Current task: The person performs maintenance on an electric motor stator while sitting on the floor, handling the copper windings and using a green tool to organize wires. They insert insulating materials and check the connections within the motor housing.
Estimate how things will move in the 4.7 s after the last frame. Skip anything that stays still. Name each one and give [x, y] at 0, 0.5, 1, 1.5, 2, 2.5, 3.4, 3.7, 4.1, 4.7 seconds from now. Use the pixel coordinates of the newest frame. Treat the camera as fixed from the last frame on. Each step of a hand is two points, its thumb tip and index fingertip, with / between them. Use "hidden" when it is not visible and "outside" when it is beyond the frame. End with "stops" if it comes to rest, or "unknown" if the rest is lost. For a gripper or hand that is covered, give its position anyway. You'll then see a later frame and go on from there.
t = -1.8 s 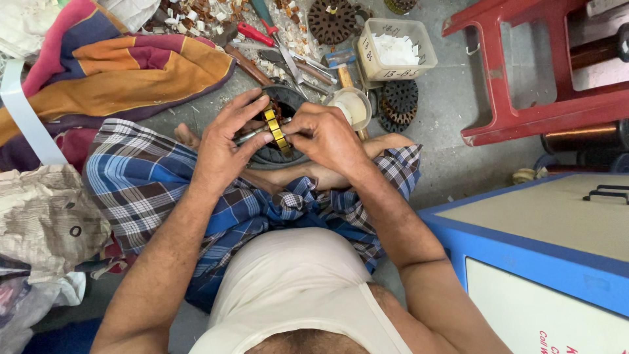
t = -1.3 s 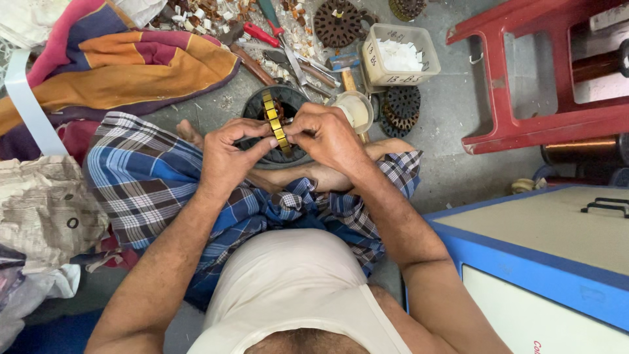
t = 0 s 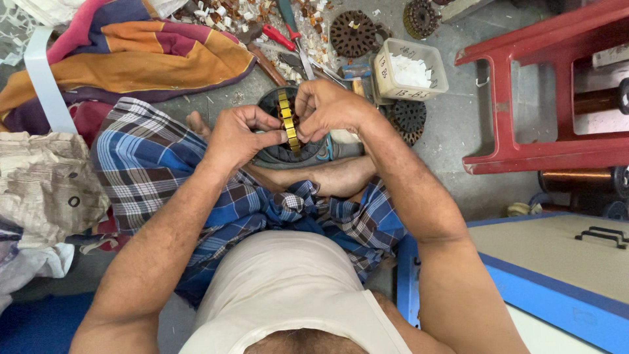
small white insulation piece: hidden hidden hidden hidden [364, 125] [314, 169] [315, 176] stops
left hand: [285, 137]/[280, 126] [276, 127]/[270, 119] [298, 168]/[290, 82] [299, 170]/[289, 96] [274, 146]/[268, 111] [310, 176]/[311, 167] [311, 184]/[313, 172] stops
right hand: [302, 134]/[300, 114] [336, 114]/[340, 102] [351, 126]/[352, 117] [348, 125]/[350, 115] [366, 122]/[369, 103] [322, 174]/[323, 154] [320, 181]/[320, 169] stops

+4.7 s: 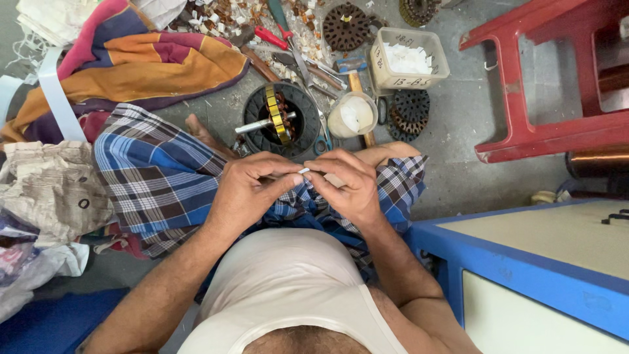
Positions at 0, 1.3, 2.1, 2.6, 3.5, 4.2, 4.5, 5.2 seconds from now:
small white insulation piece: [304, 171] [300, 181] [300, 129] [295, 127] stops
left hand: [300, 180]/[301, 168] [296, 185]/[297, 179] [281, 138]/[281, 90] [281, 138]/[281, 96] [278, 131]/[281, 97] [278, 130]/[280, 97] [277, 131]/[281, 98] [281, 139]/[277, 119]
right hand: [309, 177]/[309, 164] [306, 185]/[306, 175] [302, 137]/[304, 126] [298, 137]/[301, 127] [301, 137]/[299, 125] [301, 137]/[300, 126] [301, 134]/[301, 128] [301, 135]/[293, 122]

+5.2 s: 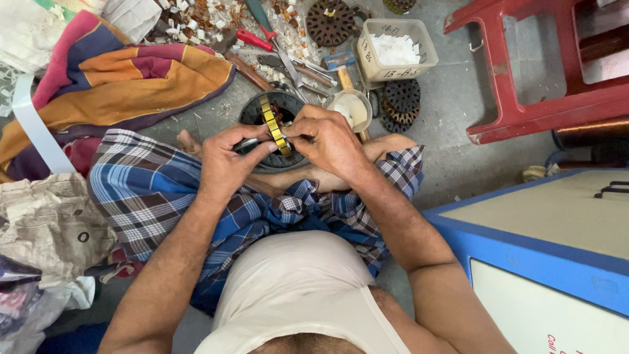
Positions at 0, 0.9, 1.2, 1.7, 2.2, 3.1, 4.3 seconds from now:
left hand: [274, 148]/[268, 128] [271, 145]/[267, 131] [271, 144]/[267, 131] [268, 142]/[258, 130] [246, 158]/[240, 107] [287, 172]/[256, 95] [294, 182]/[291, 164]
right hand: [294, 141]/[284, 130] [292, 135]/[286, 131] [286, 138]/[285, 134] [284, 134]/[279, 106] [348, 116]/[350, 103] [344, 114]/[345, 100] [324, 148]/[322, 138]

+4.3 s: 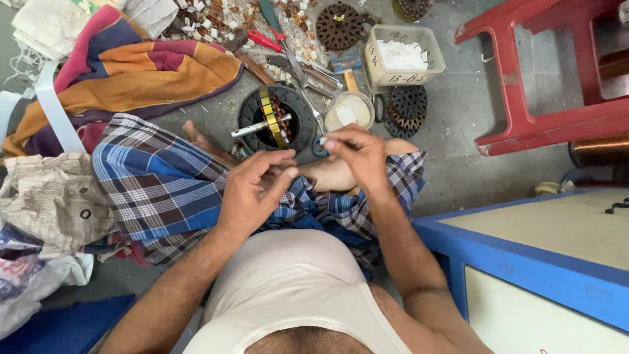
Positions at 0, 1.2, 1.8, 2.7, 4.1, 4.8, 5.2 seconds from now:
yellow-rimmed motor stator with copper windings and shaft: [272, 119] [272, 119] [272, 119] [272, 119] [281, 129] stops
small white insulation piece: [323, 142] [304, 179] [296, 178] [297, 175] [292, 122] stops
left hand: [295, 172]/[292, 154] [298, 185]/[300, 174] [299, 188]/[297, 178] [292, 182]/[293, 171] [273, 134]/[281, 96] [277, 133]/[283, 99] [278, 131]/[284, 98]
right hand: [328, 145]/[327, 135] [308, 185]/[309, 171] [305, 183]/[299, 170] [305, 181]/[303, 172] [301, 126]/[292, 116] stops

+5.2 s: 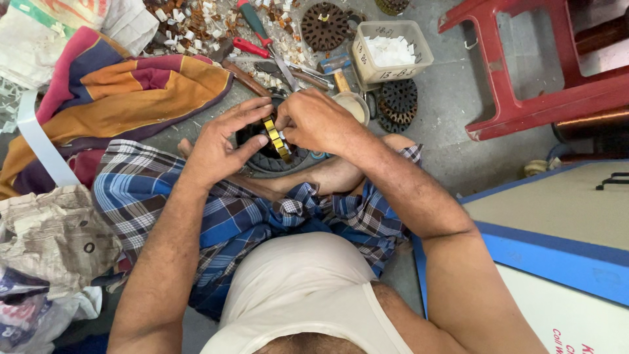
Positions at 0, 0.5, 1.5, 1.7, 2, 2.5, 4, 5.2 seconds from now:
yellow-rimmed motor stator with copper windings and shaft: [276, 139] [275, 138] [274, 138] [274, 135] [267, 129] [270, 130] [262, 130] [259, 137]
left hand: [269, 143]/[272, 110] [272, 151]/[271, 109] [270, 149]/[270, 107] [269, 147]/[269, 104] [264, 144]/[249, 113] [266, 143]/[262, 132] [253, 136]/[259, 127] [263, 173]/[239, 93]
right hand: [290, 134]/[283, 125] [288, 138]/[282, 129] [284, 141]/[280, 133] [282, 138]/[278, 131] [285, 131]/[280, 123] [283, 134]/[281, 128] [281, 131]/[279, 121] [345, 124]/[345, 113]

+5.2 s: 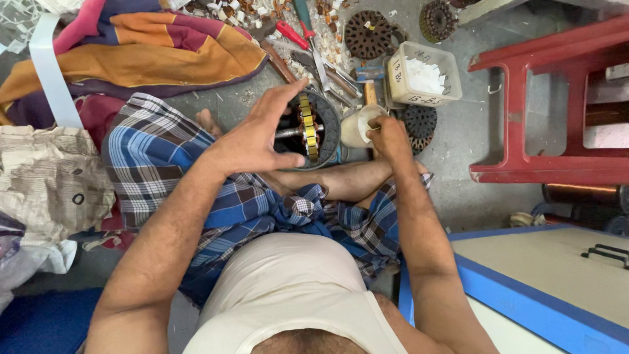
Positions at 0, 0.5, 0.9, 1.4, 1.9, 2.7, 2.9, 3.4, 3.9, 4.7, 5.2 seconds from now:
yellow-rimmed motor stator with copper windings and shaft: [309, 128] [320, 127] [324, 132] [314, 132] [310, 130] [306, 133] [305, 133] [306, 129] stops
small white insulation piece: hidden hidden hidden [370, 128] [347, 138] [319, 144] [319, 145] [333, 138] [328, 162] hidden hidden
left hand: [300, 164]/[304, 80] [326, 165]/[317, 77] [324, 170]/[328, 87] [314, 172]/[326, 97] [311, 148]/[322, 100] [309, 149]/[319, 105] [308, 148]/[319, 104] [306, 155]/[319, 99] [313, 159]/[303, 98] [158, 346]/[135, 352] [171, 280]/[147, 278]
right hand: [368, 133]/[371, 122] [365, 129]/[365, 127] [362, 132]/[365, 123] [373, 129]/[373, 121] [351, 145]/[349, 134] [323, 143]/[322, 136] [323, 142]/[322, 136] [340, 145]/[336, 134] [332, 163]/[332, 157] [310, 153]/[313, 137] [333, 143]/[334, 135]

